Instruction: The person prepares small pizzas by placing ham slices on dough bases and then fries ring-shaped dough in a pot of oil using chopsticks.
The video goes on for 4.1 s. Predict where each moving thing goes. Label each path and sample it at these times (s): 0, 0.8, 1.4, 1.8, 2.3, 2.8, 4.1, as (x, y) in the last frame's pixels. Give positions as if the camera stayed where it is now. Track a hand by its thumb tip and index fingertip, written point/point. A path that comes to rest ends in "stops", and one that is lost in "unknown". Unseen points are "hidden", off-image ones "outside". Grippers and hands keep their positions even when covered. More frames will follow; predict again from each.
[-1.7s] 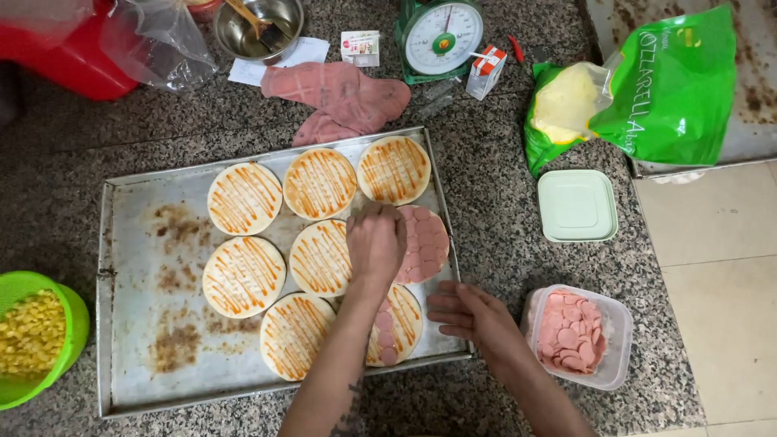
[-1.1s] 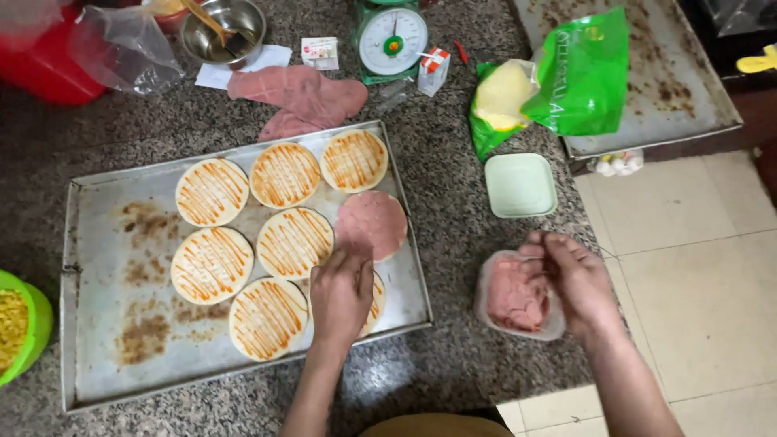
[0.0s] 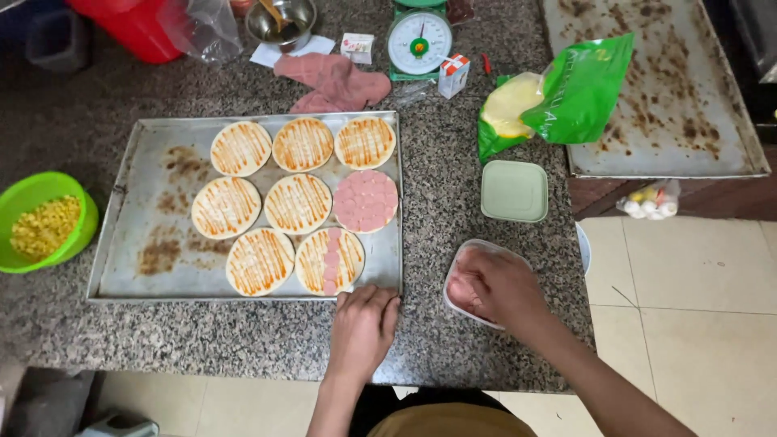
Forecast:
handful of pink ham slices: (466, 285) (428, 274) (321, 266) (328, 259) (343, 252) (341, 252) (339, 264)
left hand: (396, 303)/(398, 299) (409, 283)/(413, 269) (306, 255)/(313, 252) (303, 247)/(305, 249) (318, 234)/(315, 236) (319, 236)/(310, 237) (309, 245)/(306, 248)
right hand: (470, 278)/(462, 274) (421, 264)/(410, 255) (327, 252)/(322, 256) (328, 239)/(328, 252) (345, 234)/(338, 238) (339, 237)/(334, 240) (333, 254)/(340, 255)

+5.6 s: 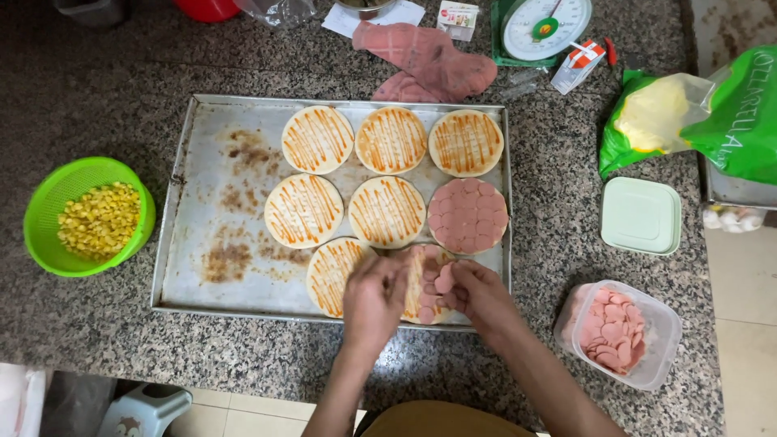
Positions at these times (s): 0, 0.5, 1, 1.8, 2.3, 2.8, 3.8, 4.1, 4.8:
handful of pink ham slices: (442, 283) (439, 284) (438, 287) (435, 294) (437, 297) (440, 298) (437, 300) (435, 300) (433, 309)
left hand: (408, 273)/(406, 272) (397, 273)/(390, 276) (392, 274)/(383, 280) (425, 287)/(428, 275) (382, 272)/(382, 283) (394, 289)/(385, 292) (416, 293)/(413, 294) (429, 302)/(423, 298) (421, 302)/(421, 297)
right hand: (453, 263)/(440, 265) (446, 270)/(432, 270) (441, 273)/(432, 278) (437, 276)/(425, 274) (440, 280)/(428, 279) (448, 280)/(440, 282) (442, 281)/(433, 279) (439, 279)/(429, 276) (423, 297)/(422, 298)

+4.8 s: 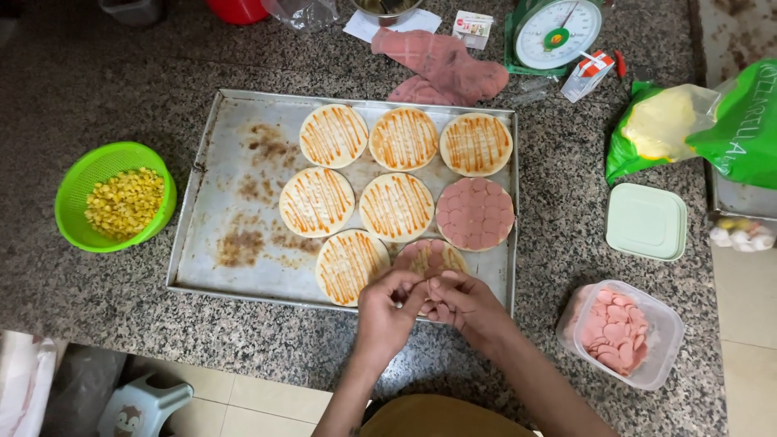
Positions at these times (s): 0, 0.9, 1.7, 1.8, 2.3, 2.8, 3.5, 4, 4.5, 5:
handful of pink ham slices: (437, 297) (448, 297) (446, 290) (447, 290) (442, 289) (454, 285) (457, 288) (444, 285) (443, 289) (463, 279)
left hand: (426, 290)/(427, 285) (404, 295)/(399, 301) (426, 299)/(428, 293) (444, 304)/(442, 282) (437, 314)/(436, 307) (386, 296)/(386, 295) (410, 299)/(405, 296) (437, 283)/(433, 275) (440, 287)/(436, 282) (432, 260)/(431, 257)
right hand: (428, 286)/(427, 287) (450, 278)/(443, 284) (452, 273)/(439, 269) (447, 273)/(444, 272) (441, 274)/(432, 271) (457, 273)/(446, 268) (451, 281)/(440, 274) (449, 272)/(443, 272) (442, 276)/(437, 273) (471, 266)/(459, 269)

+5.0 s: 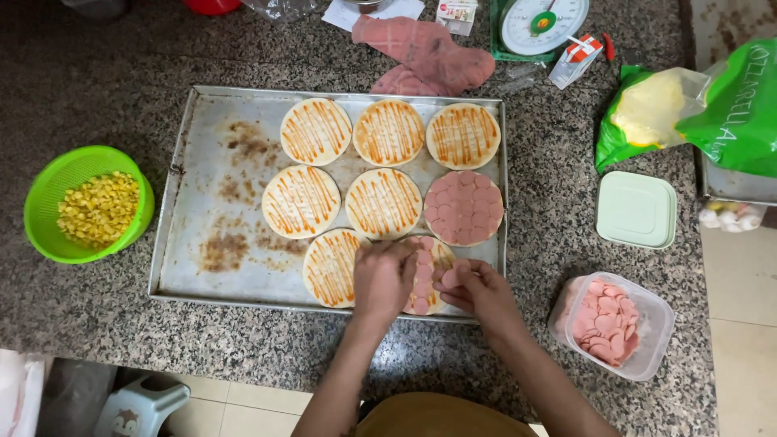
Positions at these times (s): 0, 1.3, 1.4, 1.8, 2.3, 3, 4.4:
handful of pink ham slices: (453, 277) (427, 291) (432, 295) (446, 288) (440, 285) (441, 281) (425, 283)
left hand: (421, 258)/(420, 255) (425, 282)/(422, 277) (411, 281)/(407, 287) (413, 270)/(408, 273) (425, 272)/(418, 259) (416, 279)/(416, 277) (427, 287)/(425, 280)
right hand: (460, 264)/(449, 266) (427, 290)/(423, 282) (434, 288)/(424, 278) (447, 288)/(440, 271) (441, 285)/(438, 276) (441, 273)/(438, 271) (434, 282)/(425, 280)

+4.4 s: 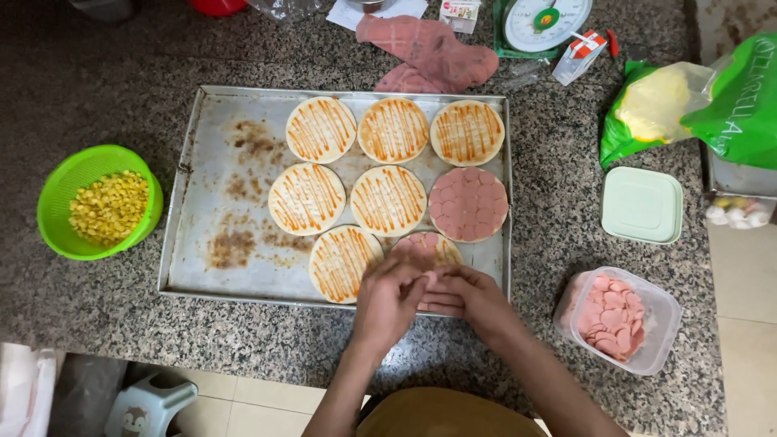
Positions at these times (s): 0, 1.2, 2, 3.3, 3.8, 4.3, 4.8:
handful of pink ham slices: hidden hidden hidden (487, 290) (467, 290) (455, 295) (465, 294)
left hand: (432, 282)/(429, 276) (416, 265)/(408, 256) (517, 329)/(511, 335) (493, 302)/(495, 286) (459, 284)/(453, 268) (446, 285)/(446, 283) (408, 281)/(407, 278)
right hand: (439, 278)/(430, 276) (519, 264)/(507, 257) (605, 329)/(597, 292) (497, 277)/(484, 271) (464, 273)/(456, 273) (457, 278)/(449, 282) (464, 281)/(459, 279)

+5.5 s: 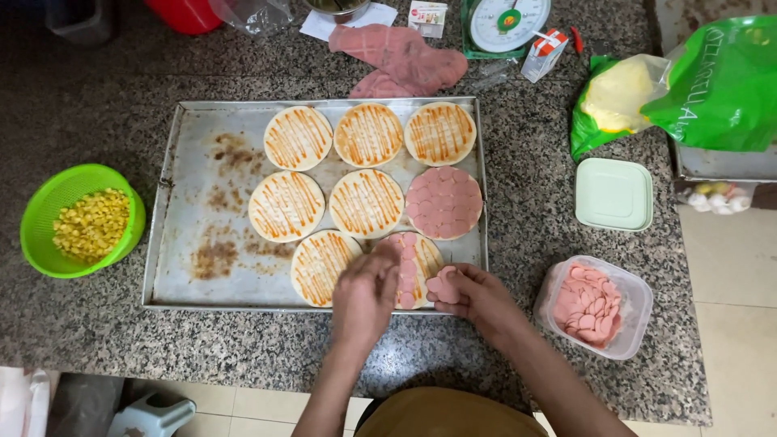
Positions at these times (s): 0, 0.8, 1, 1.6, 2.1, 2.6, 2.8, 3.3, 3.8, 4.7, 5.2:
handful of pink ham slices: (444, 286) (468, 276) (466, 276) (461, 277) (456, 284) (464, 291) (464, 291) (459, 298) (464, 293) (467, 282) (462, 283)
left hand: (401, 274)/(396, 271) (424, 243)/(426, 242) (421, 241)/(417, 243) (420, 237)/(413, 235) (434, 261)/(436, 264) (431, 252)/(428, 255) (429, 251)/(426, 253) (463, 282)/(458, 279) (426, 261)/(426, 262) (433, 264)/(425, 253) (459, 285)/(458, 273)
right hand: (447, 270)/(438, 272) (470, 262)/(460, 261) (470, 267)/(460, 262) (464, 268)/(458, 263) (458, 271)/(449, 267) (467, 275)/(452, 275) (466, 276)/(451, 276) (447, 296)/(436, 291) (465, 284)/(457, 281) (474, 269)/(465, 271) (466, 268)/(454, 269)

